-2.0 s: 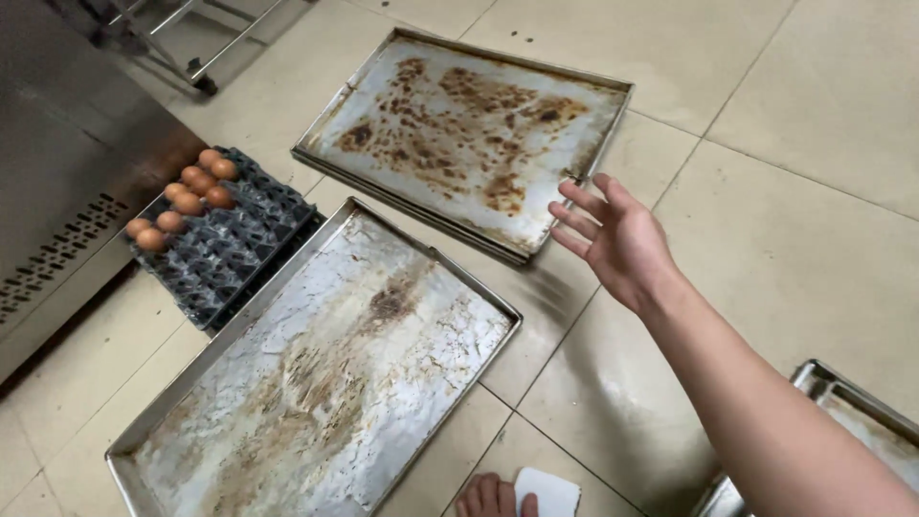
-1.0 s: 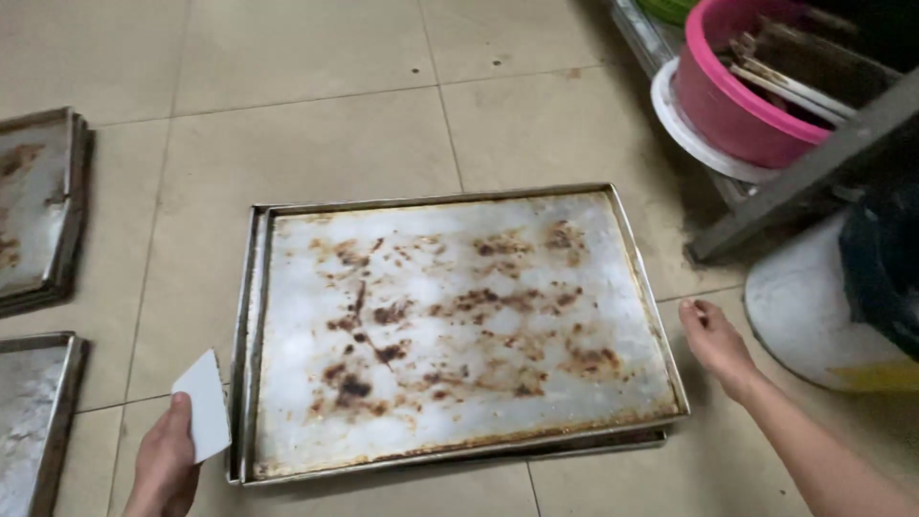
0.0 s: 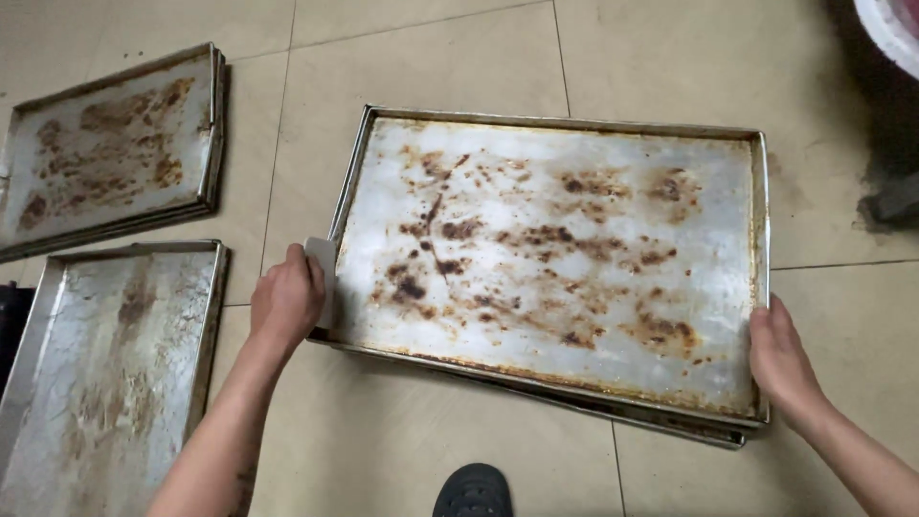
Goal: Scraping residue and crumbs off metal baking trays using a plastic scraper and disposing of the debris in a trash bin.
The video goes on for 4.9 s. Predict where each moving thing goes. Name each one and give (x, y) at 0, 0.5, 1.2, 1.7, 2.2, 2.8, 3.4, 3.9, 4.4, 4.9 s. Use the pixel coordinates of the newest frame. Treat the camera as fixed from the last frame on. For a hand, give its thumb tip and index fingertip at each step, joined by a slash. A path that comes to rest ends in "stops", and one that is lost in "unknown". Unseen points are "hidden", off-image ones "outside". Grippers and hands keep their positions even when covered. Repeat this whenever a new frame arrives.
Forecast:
white plastic scraper: (322, 281) (581, 318) (484, 264) (380, 206) (662, 243) (467, 161) (377, 133) (650, 170) (571, 146) (748, 155)
metal baking tray with dark burnt spots: (546, 256) (533, 243) (541, 254) (553, 257) (542, 251) (545, 253) (551, 257) (549, 258) (534, 255) (522, 237)
left hand: (314, 259)/(301, 265) (568, 324)/(565, 295) (486, 266)/(473, 244) (393, 212)/(375, 189) (632, 244)/(632, 222) (476, 161)/(461, 141) (383, 138)/(380, 127) (610, 169)/(608, 164) (562, 163)/(555, 152) (728, 164)/(748, 148)

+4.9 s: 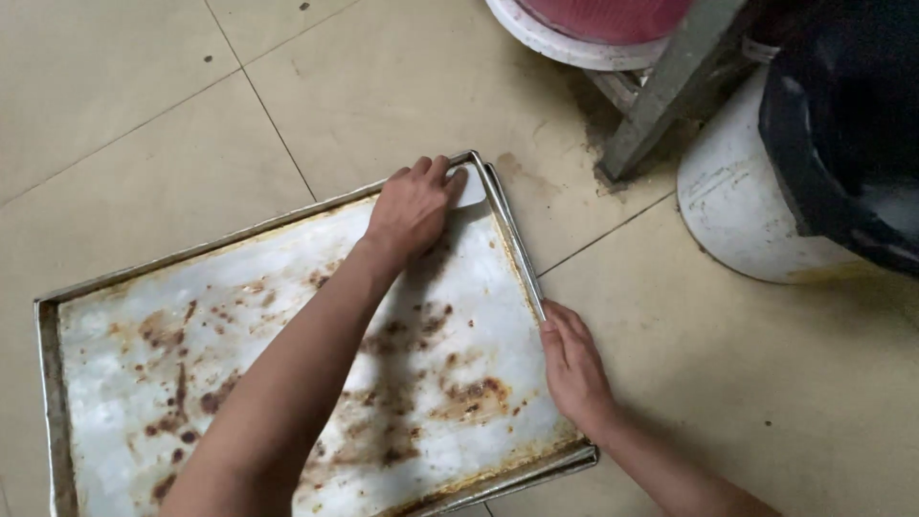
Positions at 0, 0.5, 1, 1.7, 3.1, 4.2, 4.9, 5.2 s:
white plastic scraper: (459, 188) (464, 277) (525, 343) (527, 384) (451, 405) (527, 368) (716, 182) outside
metal baking tray with dark burnt spots: (299, 359) (322, 362) (330, 360) (328, 386) (314, 390) (320, 443) (472, 385) (472, 385)
left hand: (448, 204)/(457, 182) (436, 295)/(459, 268) (487, 337)/(505, 311) (505, 390)/(513, 357) (459, 418)/(422, 394) (525, 368)/(524, 340) (686, 179)/(691, 146) outside
right hand: (550, 325)/(546, 305) (554, 324)/(545, 305) (556, 325)/(546, 307) (562, 328)/(552, 328) (554, 362)/(553, 376) (576, 359)/(576, 374) (598, 344)/(582, 341) (904, 245)/(877, 200)

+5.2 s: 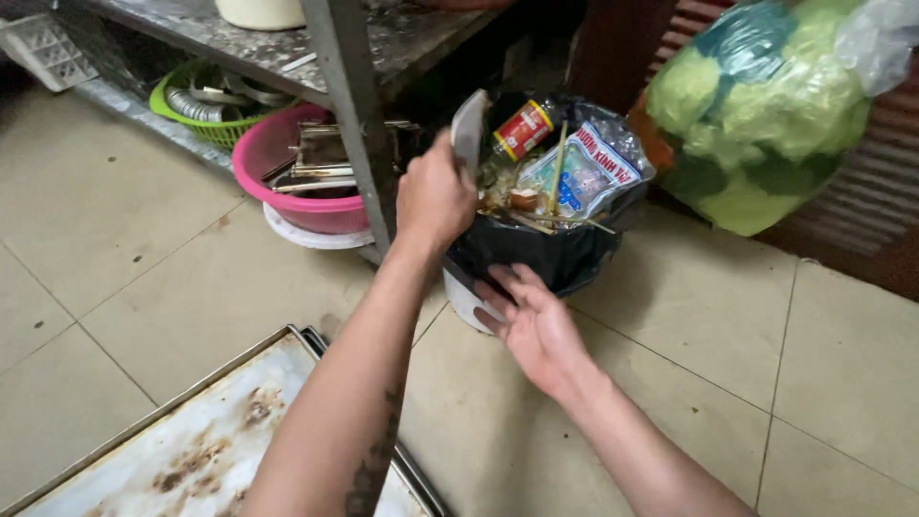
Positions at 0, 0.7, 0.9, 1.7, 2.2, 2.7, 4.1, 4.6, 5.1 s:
white plastic scraper: (468, 136) (509, 228) (513, 232) (435, 177) (439, 256) outside outside outside outside
metal baking tray with dark burnt spots: (237, 467) (237, 467) (237, 467) (237, 467) (237, 467) outside outside outside outside
left hand: (453, 148)/(449, 120) (470, 250)/(523, 217) (475, 253)/(528, 225) (433, 161)/(417, 151) (438, 241)/(420, 232) outside outside unknown
right hand: (512, 287)/(500, 268) (578, 284)/(566, 277) (553, 303)/(542, 295) (482, 321)/(471, 309) (466, 331)/(449, 332) (394, 412)/(396, 396) outside outside outside

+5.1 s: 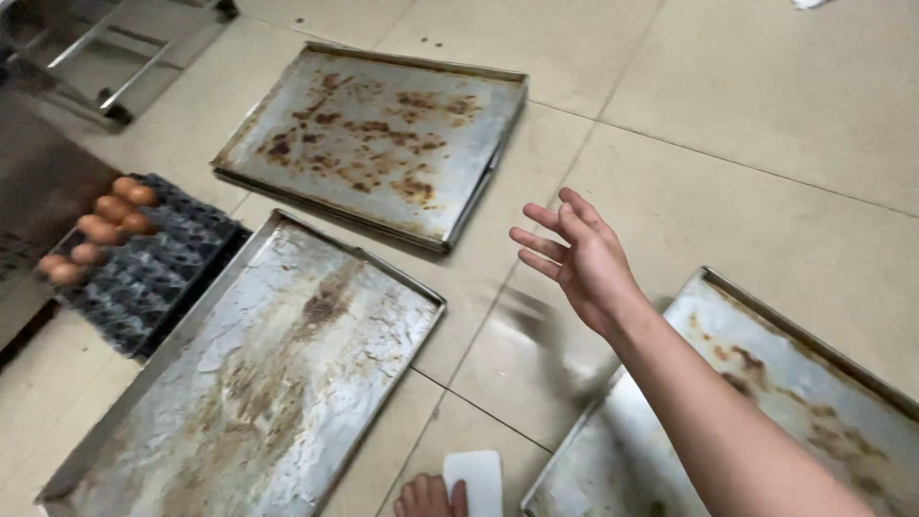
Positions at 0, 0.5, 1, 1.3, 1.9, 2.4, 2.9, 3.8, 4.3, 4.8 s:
white plastic scraper: (474, 483) outside (513, 505) (557, 505) outside outside outside (728, 511) (749, 493) (771, 466)
metal baking tray with light brown specks: (747, 438) (747, 438) outside outside outside outside outside outside outside outside
left hand: (461, 481)/(441, 489) (461, 511)/(426, 512) (506, 509)/(505, 481) (571, 493)/(548, 463) outside/(581, 488) outside outside outside/(726, 488) (747, 495)/(746, 465) (777, 481)/(771, 439)
right hand: (568, 204)/(565, 190) outside outside outside outside outside outside outside outside outside

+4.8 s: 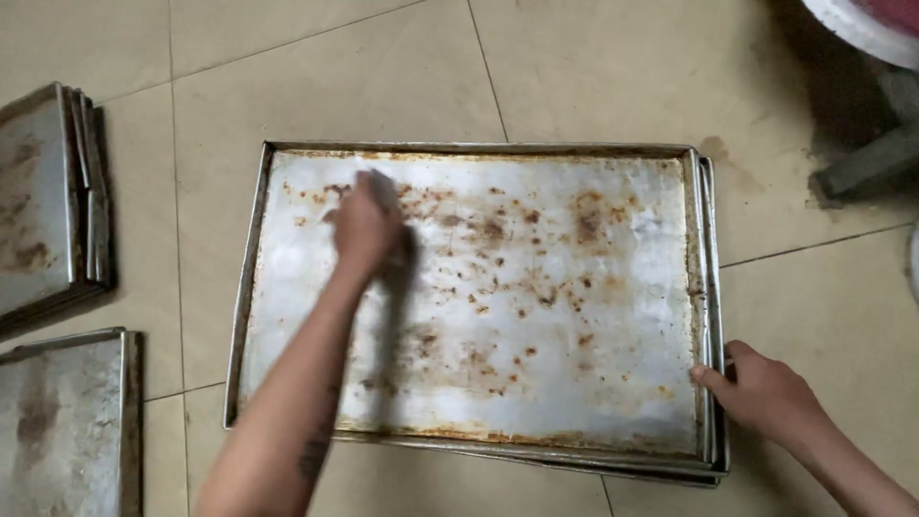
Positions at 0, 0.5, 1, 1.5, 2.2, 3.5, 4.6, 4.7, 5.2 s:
white plastic scraper: (382, 197) (411, 187) (591, 183) (467, 172) (681, 317) (632, 223) (557, 191) (561, 168) (648, 373)
metal baking tray with light brown specks: (474, 294) (496, 290) (483, 292) (502, 279) (535, 268) (543, 277) (532, 279) stops
left hand: (388, 203)/(371, 179) (401, 189)/(402, 169) (583, 193)/(574, 183) (459, 184)/(454, 175) (660, 315)/(680, 286) (616, 239)/(622, 218) (545, 210)/(552, 190) (556, 184)/(560, 170) (623, 376)/(646, 354)
right hand: (697, 368)/(728, 367) (707, 370)/(729, 373) (700, 368)/(719, 372) (697, 363)/(719, 367) (701, 360)/(718, 360) (710, 377)/(718, 377) (711, 380)/(712, 371) (711, 378)/(709, 370) (712, 383)/(696, 370)

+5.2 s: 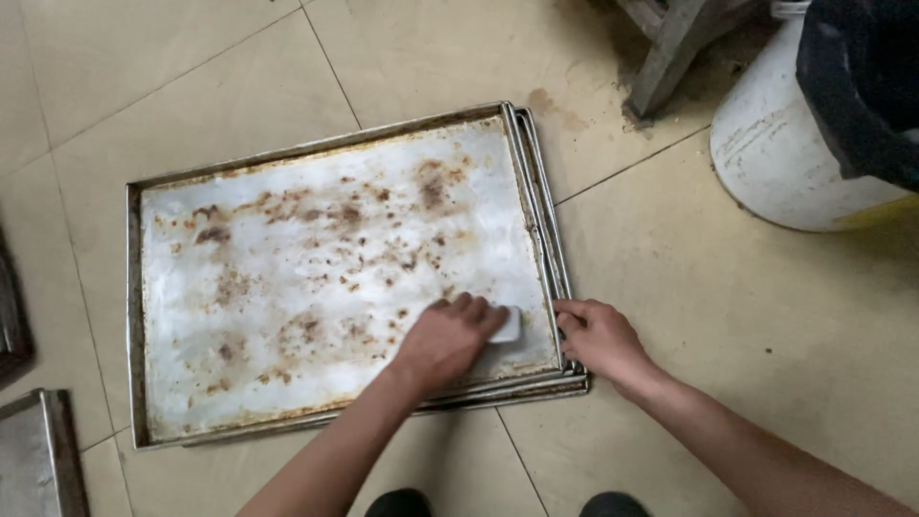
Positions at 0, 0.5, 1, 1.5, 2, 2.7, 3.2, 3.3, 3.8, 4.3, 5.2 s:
white plastic scraper: (500, 325) (403, 320) (527, 313) (519, 319) (512, 307) outside outside outside outside (351, 237) (506, 331)
metal baking tray with light brown specks: (339, 270) (335, 275) (332, 282) (339, 289) (326, 297) (473, 268) (473, 268) (473, 268) (473, 268) (329, 312) (308, 310)
left hand: (479, 334)/(495, 308) (411, 327)/(375, 300) (532, 322)/(508, 304) (518, 312)/(515, 292) (509, 304)/(514, 280) outside outside (902, 33)/outside outside (334, 255)/(335, 227) (493, 356)/(495, 332)
right hand: (562, 318)/(553, 310) (552, 310)/(552, 312) (554, 302)/(557, 315) (555, 298)/(569, 310) (564, 285)/(569, 308) (751, 214)/(701, 203) (819, 230)/(765, 216) (816, 228)/(762, 216) (732, 232)/(689, 230) (573, 268)/(578, 253) (560, 291)/(556, 282)

